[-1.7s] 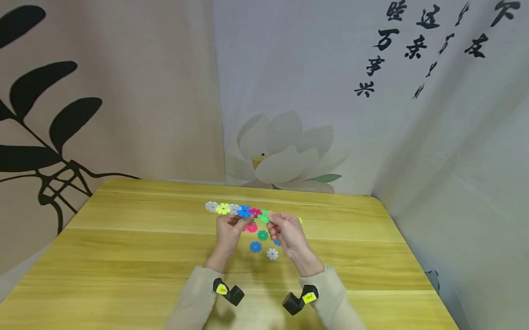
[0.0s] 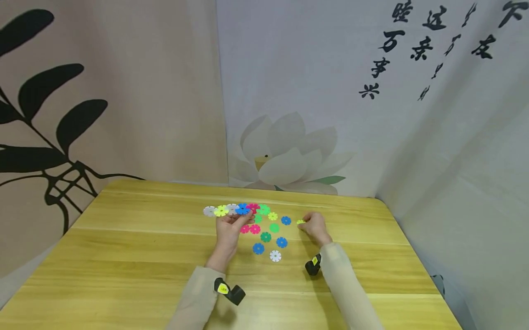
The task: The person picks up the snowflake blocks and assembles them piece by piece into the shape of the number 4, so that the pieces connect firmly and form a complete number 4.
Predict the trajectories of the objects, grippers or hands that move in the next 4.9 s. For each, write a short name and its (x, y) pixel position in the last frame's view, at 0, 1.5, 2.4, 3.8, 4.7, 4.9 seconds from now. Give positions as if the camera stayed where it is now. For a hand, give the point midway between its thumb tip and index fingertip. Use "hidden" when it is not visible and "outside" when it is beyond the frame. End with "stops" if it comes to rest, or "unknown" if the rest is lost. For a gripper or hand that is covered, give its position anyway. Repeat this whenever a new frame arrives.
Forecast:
yellow snowflake block: (301, 223) (279, 212) (277, 212) (277, 221) stops
right hand: (296, 223) (277, 214) (274, 215) (273, 222) stops

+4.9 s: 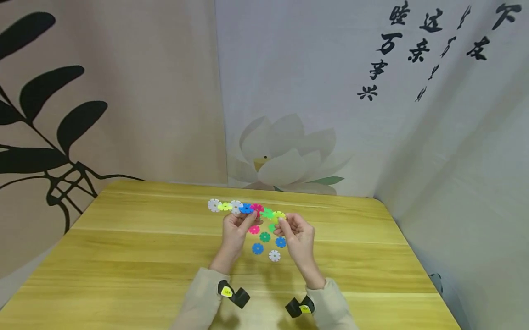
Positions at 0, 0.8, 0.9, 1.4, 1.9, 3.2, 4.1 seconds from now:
multicolored snowflake block chain: (246, 209) (246, 211) (245, 211) (243, 209) (245, 205) (247, 196) (269, 191)
yellow snowflake block: (279, 216) (278, 216) (276, 218) (275, 216) (278, 210) (261, 221) (261, 220)
right hand: (275, 220) (275, 218) (272, 220) (270, 216) (274, 211) (254, 227) (257, 223)

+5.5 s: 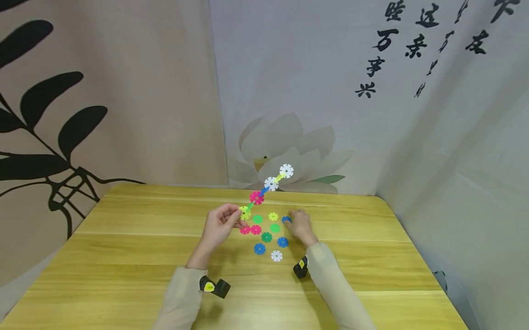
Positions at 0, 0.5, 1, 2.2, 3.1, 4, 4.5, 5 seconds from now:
multicolored snowflake block chain: (264, 192) (260, 190) (260, 190) (263, 195) (270, 204) (270, 212) (268, 213) (269, 218)
yellow snowflake block: (245, 213) (243, 212) (244, 212) (243, 213) (247, 217) (246, 222) (243, 224) (244, 228)
blue snowflake block: (287, 220) (286, 220) (288, 220) (270, 221) (258, 219) (256, 226) (253, 228) (253, 233)
left hand: (237, 213) (235, 213) (236, 213) (237, 214) (241, 217) (240, 223) (237, 224) (239, 228)
right hand: (282, 217) (285, 224) (283, 220) (268, 223) (257, 219) (253, 226) (251, 230) (252, 236)

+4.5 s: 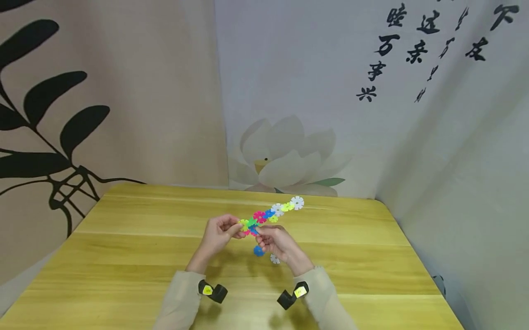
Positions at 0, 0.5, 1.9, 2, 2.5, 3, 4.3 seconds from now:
multicolored snowflake block chain: (269, 214) (270, 220) (256, 195) (251, 191) (249, 185) (249, 184) (261, 194)
yellow snowflake block: (244, 225) (244, 229) (234, 213) (231, 210) (229, 205) (229, 205) (237, 209)
blue snowflake block: (254, 229) (253, 234) (244, 214) (242, 211) (240, 205) (240, 204) (248, 212)
left hand: (238, 225) (239, 229) (229, 215) (226, 211) (223, 206) (223, 205) (233, 209)
right hand: (252, 231) (252, 237) (258, 228) (263, 230) (265, 255) (267, 261) unknown

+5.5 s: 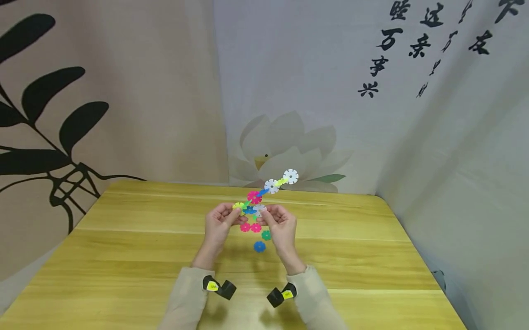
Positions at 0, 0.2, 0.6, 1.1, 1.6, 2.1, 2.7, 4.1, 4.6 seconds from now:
multicolored snowflake block chain: (262, 192) (261, 190) (261, 191) (249, 186) (236, 179) (237, 178) (237, 180) (248, 187) (249, 189)
yellow snowflake block: (239, 208) (240, 207) (238, 208) (225, 204) (213, 198) (214, 197) (213, 198) (222, 201) (223, 202)
blue snowflake block: (250, 211) (250, 209) (248, 210) (235, 206) (223, 200) (224, 198) (224, 200) (234, 204) (234, 205)
white snowflake block: (260, 211) (260, 208) (259, 208) (247, 204) (235, 198) (236, 197) (235, 198) (244, 203) (245, 204)
blue snowflake block: (283, 242) (283, 242) (283, 242) (283, 242) (283, 242) (283, 239) (284, 235) (256, 205) (254, 208)
left hand: (235, 209) (238, 209) (251, 213) (240, 208) (228, 201) (229, 199) (229, 201) (237, 206) (238, 209)
right hand: (256, 210) (258, 208) (257, 207) (259, 209) (276, 231) (278, 239) (278, 235) (255, 208) (252, 209)

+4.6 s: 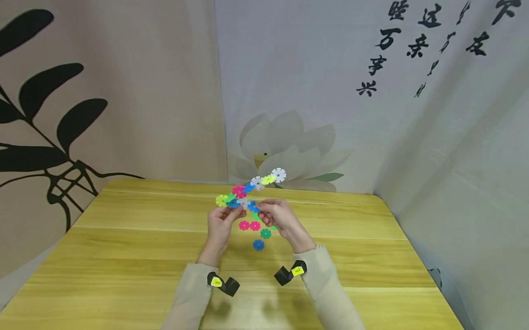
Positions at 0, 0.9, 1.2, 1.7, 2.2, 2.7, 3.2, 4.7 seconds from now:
multicolored snowflake block chain: (248, 188) (240, 185) (238, 184) (236, 180) (238, 180) (238, 179) (239, 180) (243, 185)
yellow snowflake block: (222, 201) (216, 201) (213, 200) (212, 195) (214, 195) (213, 194) (214, 195) (217, 199)
blue snowflake block: (233, 204) (227, 203) (225, 202) (223, 197) (225, 197) (224, 196) (225, 197) (228, 201)
white snowflake block: (244, 203) (238, 202) (235, 200) (234, 196) (236, 196) (234, 195) (236, 196) (239, 200)
blue snowflake block: (253, 206) (248, 203) (245, 201) (243, 197) (245, 197) (245, 196) (246, 197) (248, 202)
light green snowflake block: (274, 227) (274, 227) (274, 227) (274, 227) (274, 221) (274, 222) (264, 205) (258, 201)
left hand: (237, 207) (232, 204) (230, 203) (227, 199) (229, 199) (230, 198) (231, 199) (234, 203)
right hand: (251, 207) (260, 207) (268, 214) (268, 220) (270, 222) (272, 220) (264, 204) (256, 204)

